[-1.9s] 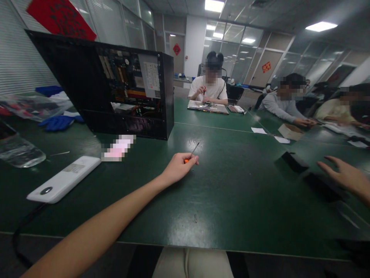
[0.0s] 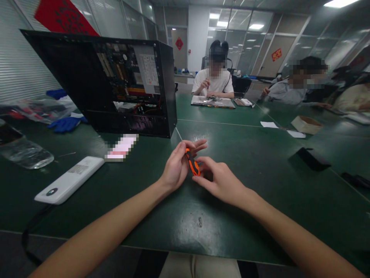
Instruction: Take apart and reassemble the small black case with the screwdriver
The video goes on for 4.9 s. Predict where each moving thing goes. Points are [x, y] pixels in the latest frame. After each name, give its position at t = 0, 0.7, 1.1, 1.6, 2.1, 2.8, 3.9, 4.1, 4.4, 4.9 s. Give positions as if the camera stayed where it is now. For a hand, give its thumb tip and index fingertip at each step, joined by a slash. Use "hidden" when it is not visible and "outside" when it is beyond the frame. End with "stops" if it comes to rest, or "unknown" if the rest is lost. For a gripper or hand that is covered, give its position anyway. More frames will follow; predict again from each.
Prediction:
orange and black screwdriver: [190, 158] [246, 153] [238, 154] [235, 155] [234, 155] [230, 153] [234, 152] [232, 152] [231, 149] [229, 149]
small black case with green circuit board: [206, 175] [212, 178] [211, 177] [210, 179] [210, 178] [212, 181] [213, 178] [213, 178] [215, 173] [216, 172]
flat black case lid: [208, 171] [213, 174] [211, 173] [211, 175] [211, 175] [211, 177] [213, 176] [212, 176] [214, 171] [216, 170]
left hand: [187, 140]/[193, 148] [215, 178]/[215, 166] [215, 179]/[213, 168] [215, 182]/[216, 171] [215, 180]/[218, 173] [218, 185]/[217, 174] [209, 182]/[215, 172] [210, 181]/[214, 172] [212, 177]/[215, 168] [212, 175]/[215, 166]
right hand: [196, 178]/[194, 162] [259, 141]/[252, 139] [244, 146]/[240, 142] [240, 148]/[237, 143] [240, 148]/[237, 144] [233, 145]/[228, 144] [231, 158]/[225, 153] [228, 154]/[224, 153] [226, 148]/[224, 147] [228, 151]/[220, 147]

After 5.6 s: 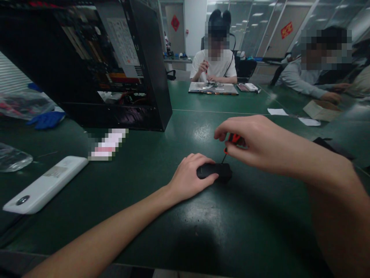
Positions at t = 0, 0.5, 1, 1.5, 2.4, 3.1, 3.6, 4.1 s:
orange and black screwdriver: [231, 144] [230, 144] [232, 143] [227, 153] [223, 145] [225, 145] [225, 160] [223, 163]
left hand: [216, 175]/[215, 165] [210, 175]/[210, 165] stops
right hand: [226, 145]/[219, 143] [227, 146]/[221, 142] [231, 147]/[229, 148] [228, 156]/[226, 158] [214, 144]/[217, 136] [217, 129]/[226, 130] [222, 164]/[220, 168] [219, 167]/[206, 166]

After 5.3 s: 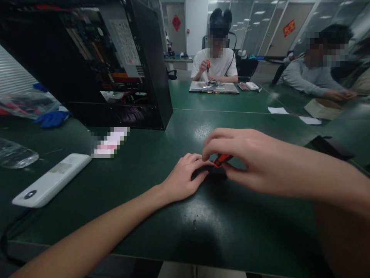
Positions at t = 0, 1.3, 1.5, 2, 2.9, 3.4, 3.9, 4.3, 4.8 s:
orange and black screwdriver: [220, 161] [226, 151] [226, 162] [227, 156] [266, 162] [263, 162] [258, 164] [254, 166] [254, 163]
left hand: [207, 173]/[213, 167] [207, 173]/[212, 161] [207, 173]/[212, 162] [207, 173]/[211, 163] [216, 178]/[217, 166] [215, 178]/[216, 166] [216, 178]/[216, 167] [215, 179]/[214, 166] [217, 182]/[216, 169]
right hand: [218, 165]/[210, 167] [221, 155]/[223, 150] [226, 166]/[219, 160] [221, 163]/[216, 150] [266, 154]/[274, 159] [264, 155]/[272, 160] [252, 172]/[259, 171] [246, 171]/[259, 175] [246, 166]/[261, 173]

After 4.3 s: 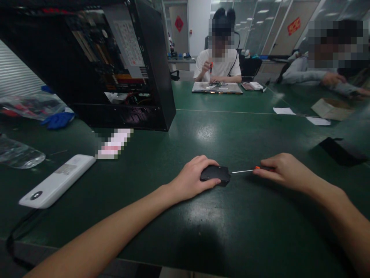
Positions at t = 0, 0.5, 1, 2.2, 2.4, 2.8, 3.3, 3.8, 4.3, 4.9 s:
orange and black screwdriver: [261, 168] [261, 165] [270, 170] [273, 170] [272, 171] [271, 172] [268, 171] [268, 175] [268, 179] [268, 174]
right hand: [253, 173]/[266, 177] [253, 169]/[269, 176] [260, 175]/[276, 177] [265, 176]/[281, 176] [262, 177]/[279, 178] [263, 178]/[276, 177] [264, 174]/[277, 172] unknown

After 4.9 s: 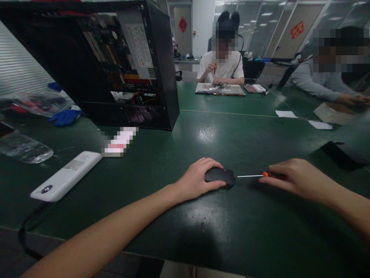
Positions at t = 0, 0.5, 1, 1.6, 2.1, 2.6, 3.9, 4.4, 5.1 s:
orange and black screwdriver: [270, 175] [270, 175] [259, 180] [257, 179] [253, 180] [253, 179] [250, 193] stops
flat black case lid: [220, 175] [218, 174] [218, 174] [216, 173] [217, 173] [217, 172] [213, 153] [213, 159] [213, 161]
left hand: [226, 185]/[224, 171] [225, 185]/[223, 171] [221, 188]/[222, 164] [199, 180]/[204, 168] [200, 178]/[205, 166] [200, 176]/[206, 164] [200, 153]/[198, 160] [201, 154]/[200, 160] [202, 159]/[204, 156]
right hand: [262, 181]/[273, 185] [264, 181]/[270, 178] [250, 186]/[258, 191] [248, 185]/[256, 190] [243, 183]/[251, 189] [244, 182]/[252, 189] [240, 162]/[235, 148] [225, 156]/[222, 152] [226, 158]/[221, 156]

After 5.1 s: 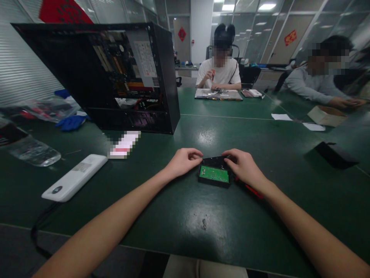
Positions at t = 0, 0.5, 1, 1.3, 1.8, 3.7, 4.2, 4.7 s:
small black case with green circuit board: [214, 176] [214, 176] [213, 175] [213, 175] [212, 176] hidden hidden [362, 177]
left hand: [203, 160]/[204, 158] [196, 155]/[199, 155] [199, 159]/[200, 154] [200, 160]/[201, 155] [201, 161]/[202, 157] [202, 164]/[206, 160] [202, 164]/[206, 160] [200, 160]/[205, 158]
right hand: [225, 159]/[221, 157] [227, 167]/[223, 163] [215, 185]/[213, 165] [214, 185]/[210, 169] [214, 185]/[210, 170] unknown

